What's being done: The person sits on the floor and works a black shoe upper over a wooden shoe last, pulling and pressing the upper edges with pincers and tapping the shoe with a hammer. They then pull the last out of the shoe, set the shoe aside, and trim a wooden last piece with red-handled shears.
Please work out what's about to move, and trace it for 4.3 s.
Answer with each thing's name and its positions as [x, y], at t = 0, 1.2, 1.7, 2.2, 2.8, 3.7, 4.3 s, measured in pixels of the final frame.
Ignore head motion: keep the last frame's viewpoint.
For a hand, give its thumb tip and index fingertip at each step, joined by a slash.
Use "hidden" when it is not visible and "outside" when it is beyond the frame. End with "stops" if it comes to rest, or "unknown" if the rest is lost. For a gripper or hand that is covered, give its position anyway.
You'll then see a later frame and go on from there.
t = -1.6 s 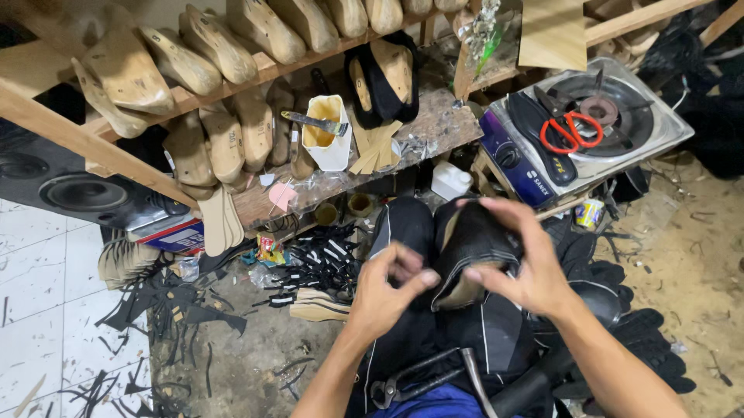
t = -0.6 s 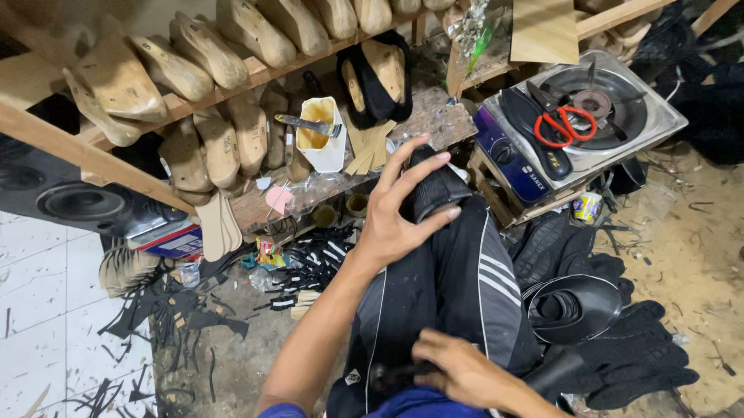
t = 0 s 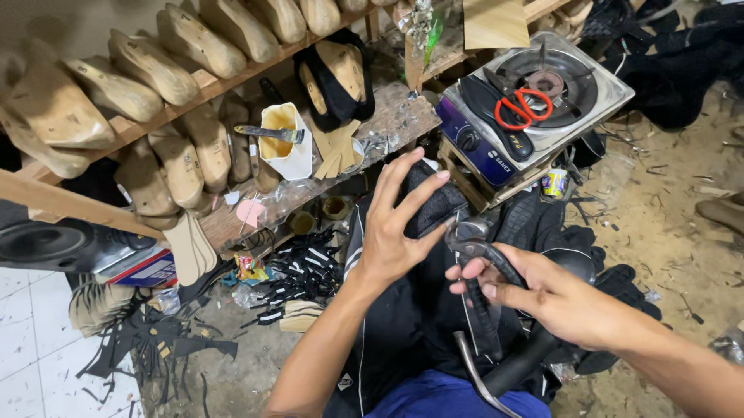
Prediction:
black shoe upper on wooden last: [430, 200] [383, 182] [409, 244] [405, 262] [415, 295] [411, 222] [416, 211]
metal pincers: [479, 273] [411, 329] [425, 342] [425, 342] [425, 342] [422, 314] [446, 261]
left hand: [451, 222]/[445, 175] [401, 187]/[382, 140] [423, 266]/[398, 207] [423, 292]/[406, 253] [424, 257]/[410, 212] [385, 257]/[375, 220] [411, 240]/[414, 202]
right hand: [490, 291]/[471, 276] [424, 354]/[425, 349] [442, 262]/[432, 229] [445, 285]/[438, 262] [429, 234]/[428, 220] [423, 329]/[430, 322] [451, 264]/[430, 252]

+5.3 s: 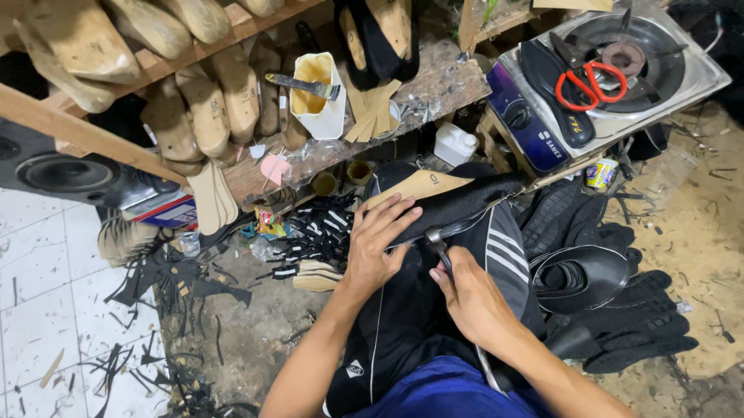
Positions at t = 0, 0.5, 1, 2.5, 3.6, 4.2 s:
black shoe upper on wooden last: [442, 203] [446, 199] [451, 194] [440, 191] [413, 204] [433, 196]
metal pincers: [442, 250] [443, 242] [466, 230] [492, 219] [517, 276] [466, 236]
left hand: [412, 242]/[420, 209] [427, 220]/[428, 189] [435, 219]/[442, 179] [472, 191]/[475, 168] [377, 226]/[365, 199] [420, 220]/[423, 189]
right hand: [436, 270]/[449, 263] [463, 272]/[456, 251] [479, 258]/[478, 243] [472, 242]/[482, 236] [488, 265]/[486, 265] [447, 253]/[446, 244]

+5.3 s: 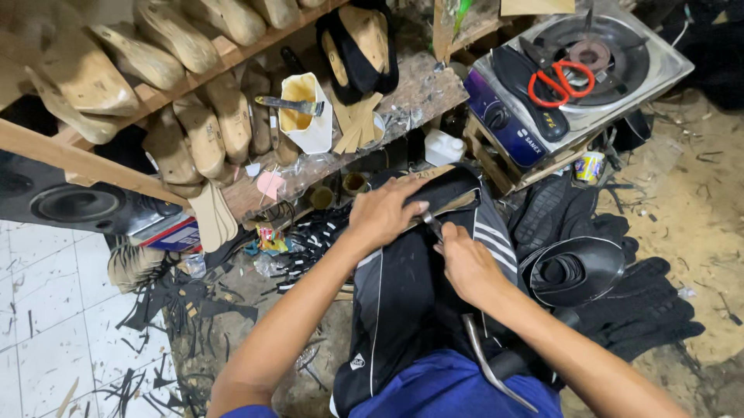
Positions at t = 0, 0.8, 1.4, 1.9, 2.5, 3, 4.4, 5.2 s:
black shoe upper on wooden last: [428, 195] [440, 191] [422, 201] [420, 199] [423, 196] [428, 198] [427, 200] [435, 218]
metal pincers: [434, 226] [482, 212] [455, 247] [409, 246] [403, 245] [420, 236] [421, 355] [421, 355]
black-handled metal hammer: [500, 367] [500, 367] [500, 367] [500, 367] [500, 367] [500, 367] [509, 368] [524, 217]
left hand: [427, 208]/[424, 177] [446, 195]/[441, 163] [390, 249]/[400, 192] [388, 247]/[389, 203] [390, 223]/[395, 196] [401, 223]/[399, 193] [399, 249]/[390, 192] [407, 245]/[405, 213]
right hand: [445, 249]/[451, 240] [486, 244]/[488, 228] [442, 264]/[445, 263] [403, 262]/[410, 253] [424, 262]/[424, 251] [426, 260]/[434, 254] [549, 388]/[521, 346] [513, 239]/[516, 214]

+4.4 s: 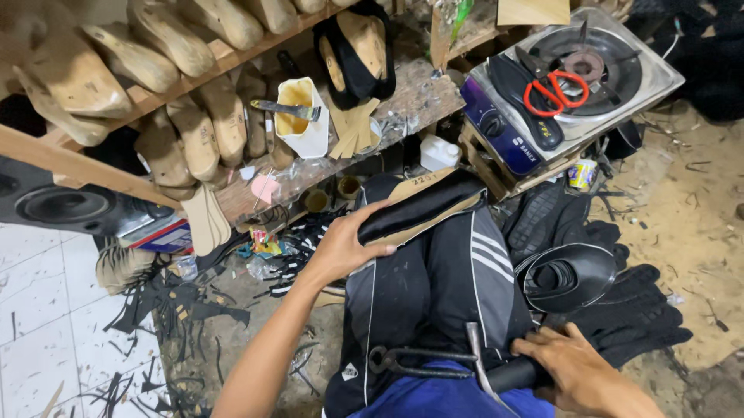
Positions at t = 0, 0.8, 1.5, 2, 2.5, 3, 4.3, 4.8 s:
black shoe upper on wooden last: [423, 207] [431, 225] [434, 226] [440, 211] [443, 216] [435, 217] [438, 206] [424, 216]
black-handled metal hammer: [502, 374] [514, 226] [494, 259] [420, 255] [414, 297] [460, 246] [474, 354] [474, 354]
left hand: [395, 255]/[386, 198] [402, 252]/[401, 219] [408, 251]/[403, 217] [406, 251]/[401, 215] [411, 255]/[405, 220] [407, 253]/[402, 222] [381, 248]/[401, 213] [364, 219]/[388, 194]
right hand: [541, 395]/[514, 352] [508, 247]/[511, 222] [472, 270]/[473, 263] [437, 278]/[448, 265] [433, 295]/[435, 269] [468, 263]/[472, 241] [531, 281]/[531, 268] [466, 240]/[463, 233]

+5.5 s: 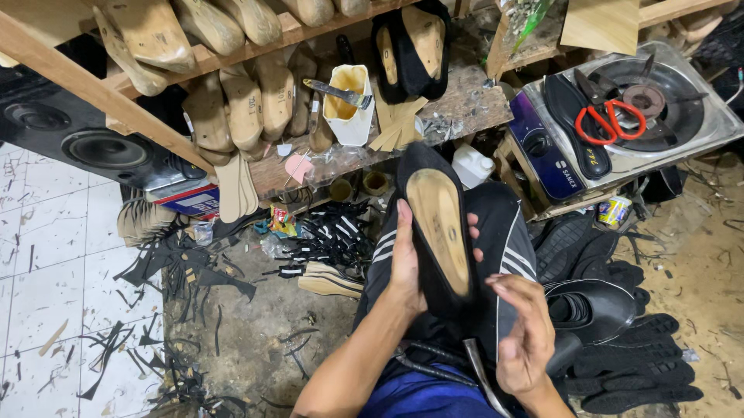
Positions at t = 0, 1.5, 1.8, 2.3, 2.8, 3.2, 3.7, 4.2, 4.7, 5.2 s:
black shoe upper on wooden last: [438, 232] [495, 260] [475, 273] [429, 231] [435, 239] [436, 234] [429, 220] [434, 231] stops
metal pincers: [432, 360] [432, 360] [432, 360] [432, 360] [448, 311] [463, 296] [450, 278] [455, 266] [508, 191] [489, 99]
left hand: [393, 204]/[466, 216] [508, 285]/[484, 215] [493, 278]/[490, 216] [432, 205]/[400, 155] [449, 238]/[426, 176] [447, 256]/[434, 193] [443, 244]/[423, 183] [441, 261]/[428, 198] [436, 236]/[420, 190] [430, 219]/[423, 189]
right hand: [500, 330]/[498, 289] [498, 243]/[514, 204] [492, 248]/[497, 217] [443, 327]/[453, 322] [447, 318]/[435, 306] [465, 293]/[452, 293] [450, 274]/[430, 274] [467, 261]/[459, 278] [502, 183]/[500, 189] [490, 130]/[492, 109]

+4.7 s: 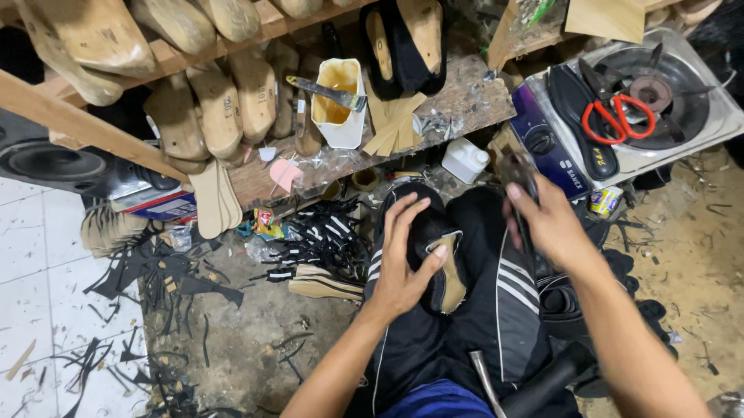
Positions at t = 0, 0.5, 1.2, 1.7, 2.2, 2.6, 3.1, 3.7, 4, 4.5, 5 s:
black shoe upper on wooden last: [439, 258] [442, 252] [465, 273] [455, 263] [459, 266] [462, 267] stops
metal pincers: [522, 203] [491, 93] [525, 299] [501, 275] [516, 260] [514, 245] [504, 242] [503, 242] [501, 236] [504, 230] [496, 230]
left hand: [445, 251]/[426, 202] [437, 232]/[428, 200] [459, 204]/[475, 225] [453, 182]/[466, 211] [469, 179]/[475, 208] [473, 182]/[476, 209] [470, 183]/[470, 209] [471, 184]/[469, 209] [476, 187]/[473, 211] [470, 183]/[467, 209] [470, 182]/[467, 206]
right hand: [508, 188]/[506, 193] [489, 124]/[490, 101] [507, 315]/[497, 301] [475, 281]/[483, 285] [494, 275]/[508, 266] [519, 277]/[521, 255] [512, 265]/[519, 246] [530, 257]/[534, 254] [528, 264]/[526, 254] [538, 247]/[533, 237] [525, 258]/[519, 245]

